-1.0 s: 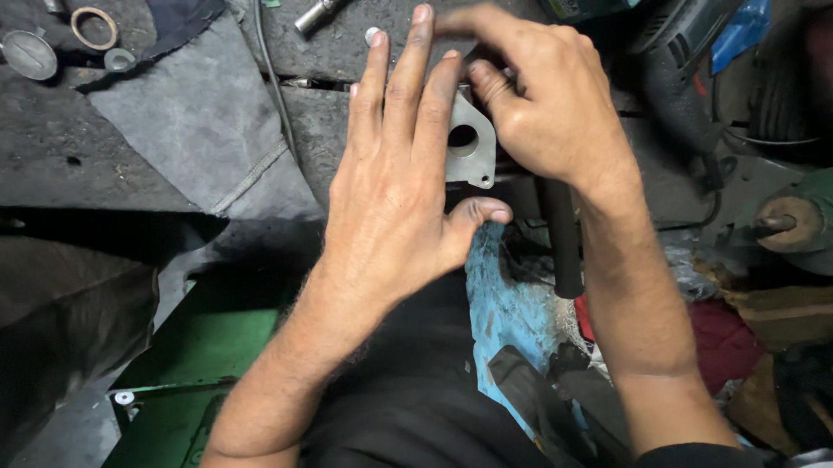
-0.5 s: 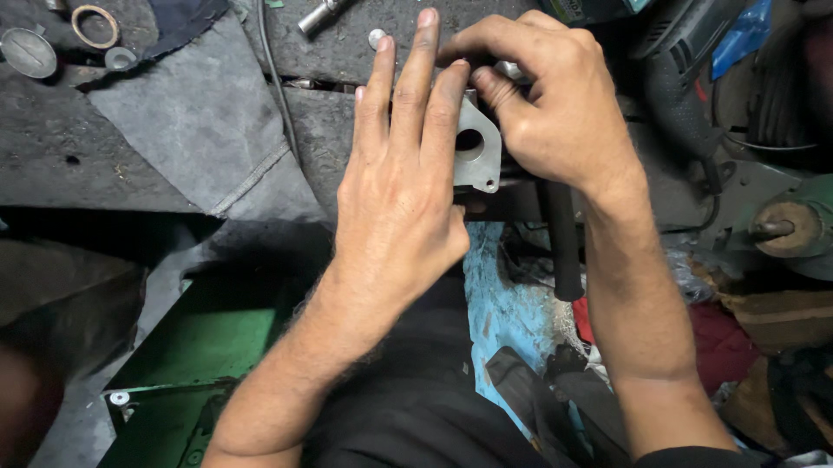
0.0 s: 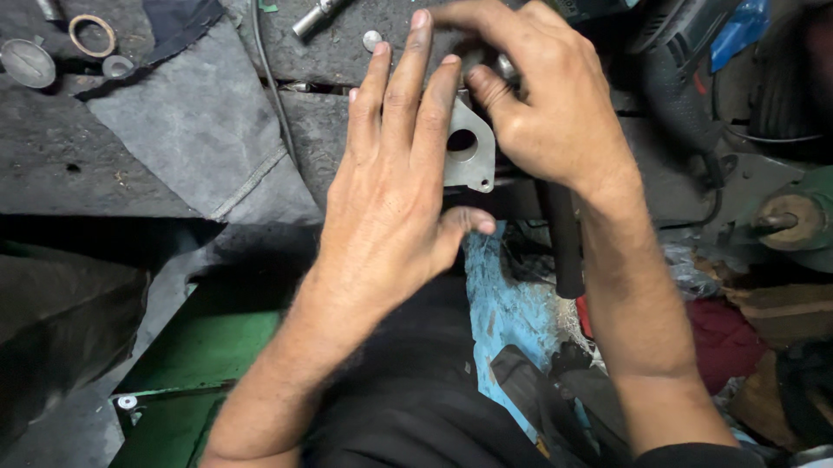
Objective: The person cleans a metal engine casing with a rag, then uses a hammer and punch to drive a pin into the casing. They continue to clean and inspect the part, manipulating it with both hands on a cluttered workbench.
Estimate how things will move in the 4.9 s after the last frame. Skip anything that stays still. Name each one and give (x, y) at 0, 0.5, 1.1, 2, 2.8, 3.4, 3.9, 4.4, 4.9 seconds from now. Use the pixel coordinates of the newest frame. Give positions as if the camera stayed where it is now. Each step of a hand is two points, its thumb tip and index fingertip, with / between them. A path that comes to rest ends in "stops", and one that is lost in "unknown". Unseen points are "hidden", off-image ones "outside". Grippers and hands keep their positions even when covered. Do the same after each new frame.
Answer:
metal engine cylinder head: (456, 143) (448, 137) (431, 186) (432, 188) (415, 205) (412, 205) (435, 173) (400, 157) (405, 141)
thin steel engine valve: hidden hidden hidden (466, 190) (423, 226) (511, 183) (576, 151) (676, 116) (642, 88)
left hand: (482, 221)/(446, 60) (519, 233)/(452, 55) (444, 327)/(454, 192) (421, 303)/(440, 220) (403, 289)/(379, 249) (389, 287)/(364, 235) (413, 247)/(386, 191) (419, 81)/(395, 48) (439, 28)/(431, 14)
right hand: (474, 73)/(443, 19) (476, 66)/outside (513, 232)/(526, 177) (487, 215)/(518, 206) (447, 262)/(441, 242) unknown

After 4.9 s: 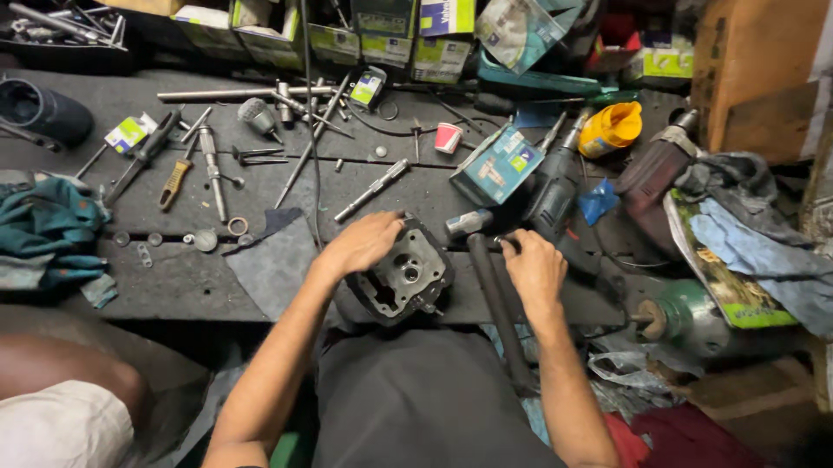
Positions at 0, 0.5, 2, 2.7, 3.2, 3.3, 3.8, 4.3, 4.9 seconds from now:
thin steel engine valve: (505, 242) (524, 231) hidden hidden hidden hidden hidden hidden hidden
steel punch with thin tip: hidden hidden hidden outside (400, 245) (401, 247) (464, 235) (439, 243) (418, 246)
short dark metal drift: hidden hidden hidden outside (342, 203) (337, 208) (116, 126) (123, 119) (96, 84)
left hand: (397, 222)/(399, 213) (391, 217)/(393, 196) outside outside (370, 213)/(372, 200) (362, 209)/(368, 201) (136, 119)/(125, 97) (134, 108)/(128, 83) (127, 80)/(118, 55)
right hand: (502, 240)/(512, 238) (504, 227)/(510, 218) (406, 246)/(406, 236) (416, 263)/(417, 254) (412, 267)/(405, 242) (411, 267)/(403, 253) (456, 259)/(450, 246) (431, 263)/(428, 248) (403, 244)/(411, 225)

